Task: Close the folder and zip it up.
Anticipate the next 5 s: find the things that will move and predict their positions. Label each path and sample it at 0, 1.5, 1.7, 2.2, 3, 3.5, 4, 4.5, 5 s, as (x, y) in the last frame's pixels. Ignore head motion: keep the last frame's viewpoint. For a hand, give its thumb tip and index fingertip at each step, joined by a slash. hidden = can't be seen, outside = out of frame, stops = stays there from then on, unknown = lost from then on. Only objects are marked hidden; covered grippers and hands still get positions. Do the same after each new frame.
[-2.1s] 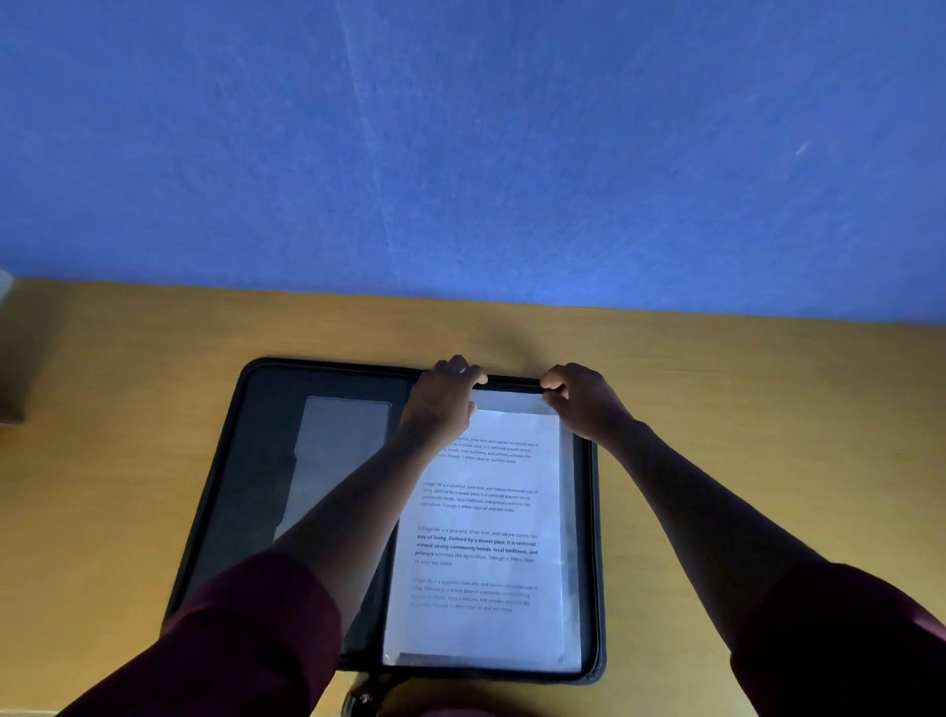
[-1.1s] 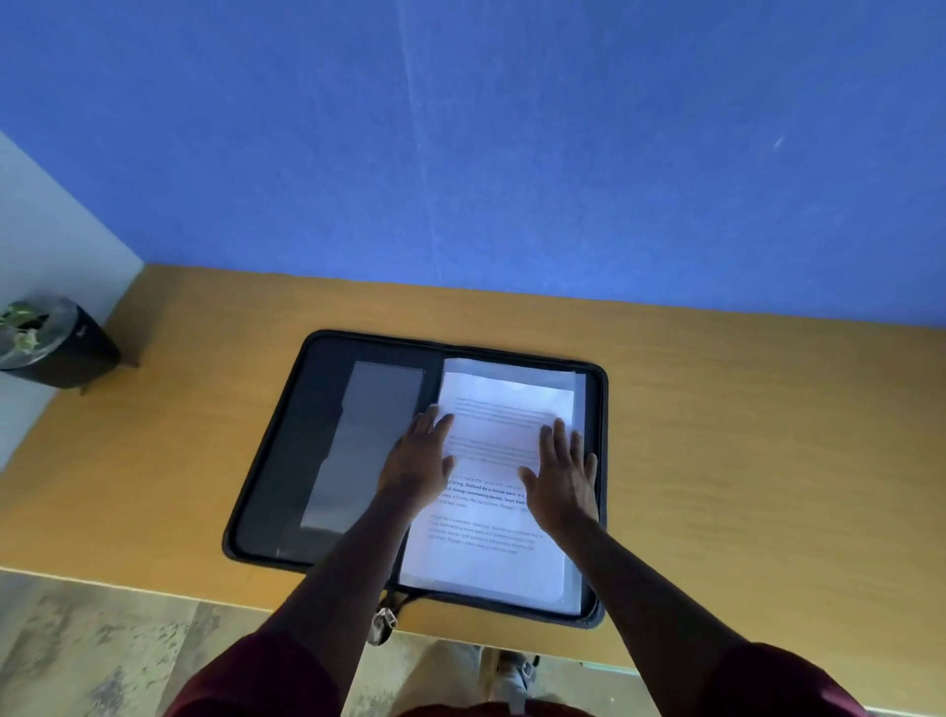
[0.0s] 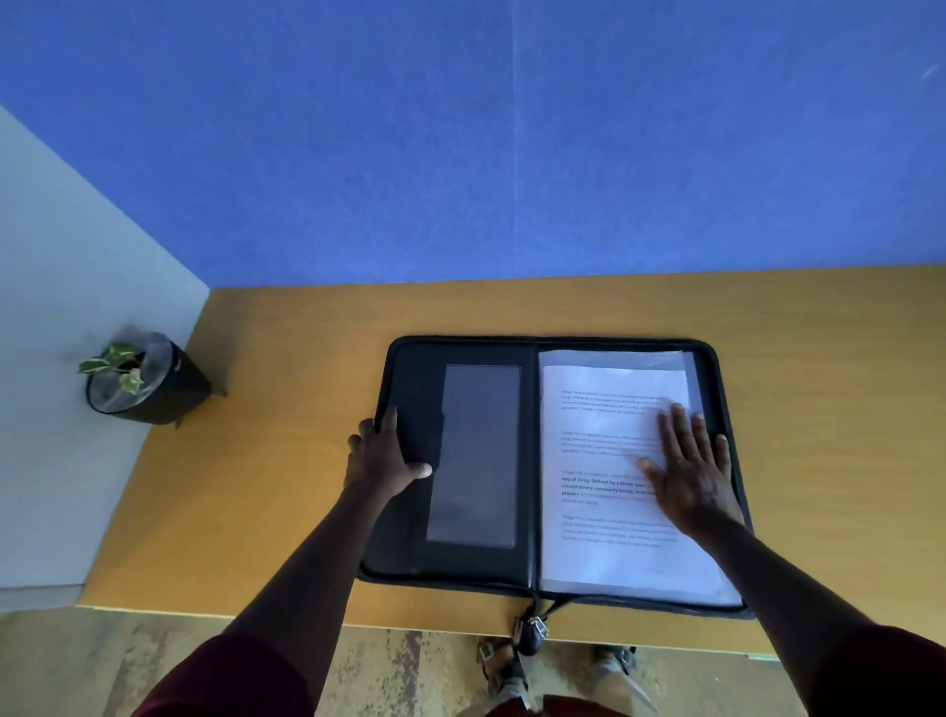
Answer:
maroon zip folder with black trim: (538, 466) (593, 477) (627, 476) (683, 477) (664, 463) (648, 461) stops
left hand: (427, 469)/(387, 407) (492, 335)/(479, 304) (554, 331)/(538, 326) (708, 360)/(682, 382) (754, 411)/(724, 364) (744, 427)/(718, 374) (750, 444)/(715, 384) (713, 493)/(688, 431) (629, 565)/(616, 505)
right hand: (644, 457)/(666, 414) (651, 462)/(670, 413) (668, 463)/(689, 414) (736, 467)/(755, 419) (752, 460)/(758, 420) (759, 460)/(759, 422) (754, 461)/(759, 423) (752, 464)/(754, 425) (687, 546)/(683, 502)

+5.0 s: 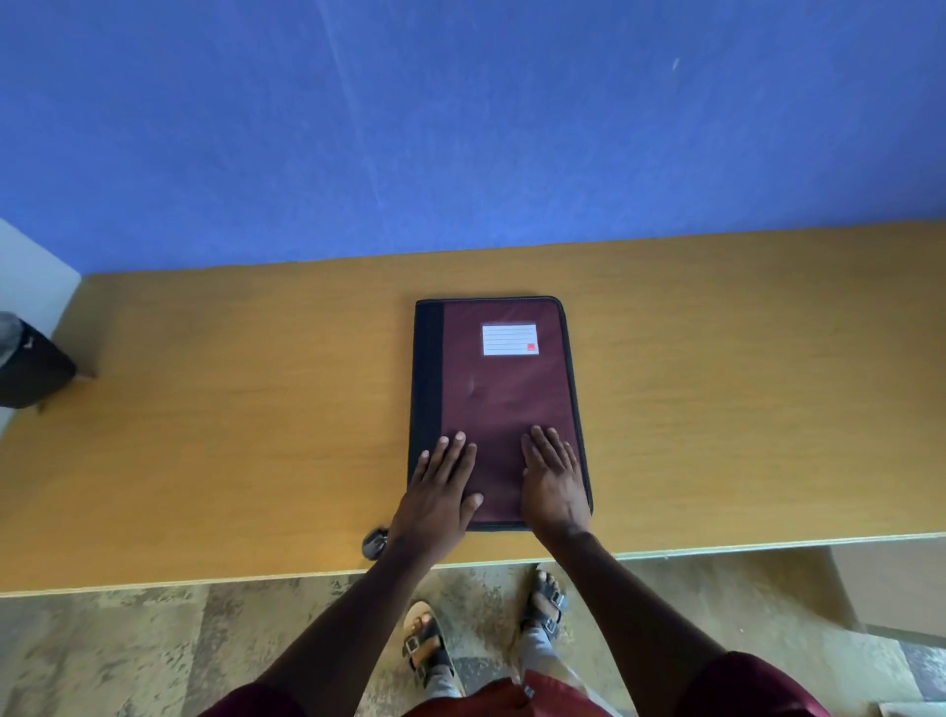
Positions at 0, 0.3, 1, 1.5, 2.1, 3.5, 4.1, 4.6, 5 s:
left hand: (476, 494)/(467, 444) (441, 525)/(436, 472) (382, 554)/(391, 513) (380, 555)/(385, 551) (378, 549)/(379, 537) (389, 531)/(390, 526) (432, 449)/(402, 407) (442, 448)/(406, 408) (447, 407)/(405, 364)
right hand: (527, 473)/(527, 437) (488, 514)/(478, 485) (404, 548)/(409, 551) (393, 554)/(404, 559) (435, 542)/(430, 554) (608, 503)/(606, 511) (593, 451)/(598, 454) (591, 424)/(591, 427) (581, 389)/(584, 394)

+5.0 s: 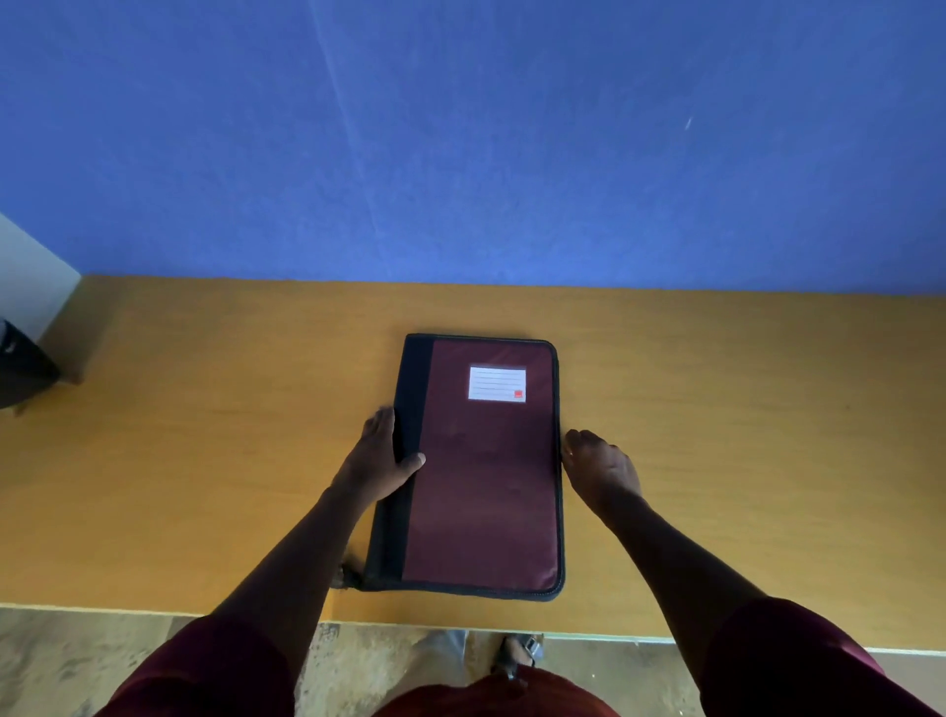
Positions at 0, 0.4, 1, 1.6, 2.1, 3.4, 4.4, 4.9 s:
left hand: (423, 451)/(386, 400) (435, 402)/(398, 348) (455, 395)/(427, 325) (452, 397)/(439, 324) (450, 397)/(439, 326) (450, 399)/(439, 327) (450, 393)/(401, 323) unknown
right hand: (565, 445)/(568, 450) (565, 417)/(564, 412) (564, 431)/(562, 413) (571, 431)/(564, 424) (576, 400)/(569, 392) (546, 340)/(541, 334) (478, 323)/(481, 319) unknown

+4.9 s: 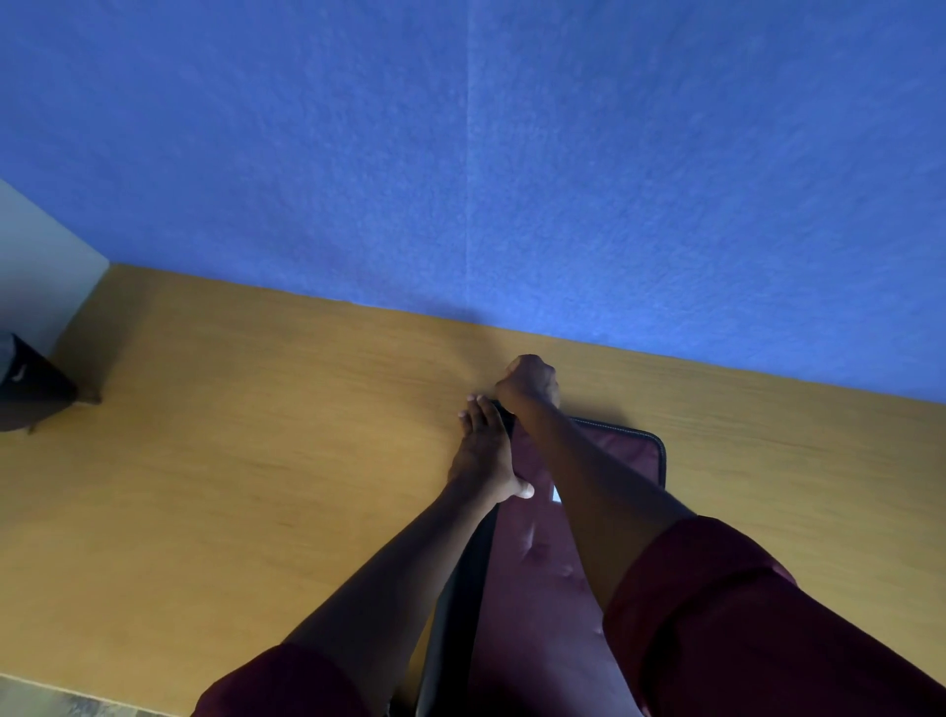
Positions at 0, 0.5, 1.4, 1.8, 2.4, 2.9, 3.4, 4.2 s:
maroon zip folder with black trim: (555, 576) (555, 579) (556, 590) (555, 588) (550, 581) (456, 509) (371, 456) (363, 439)

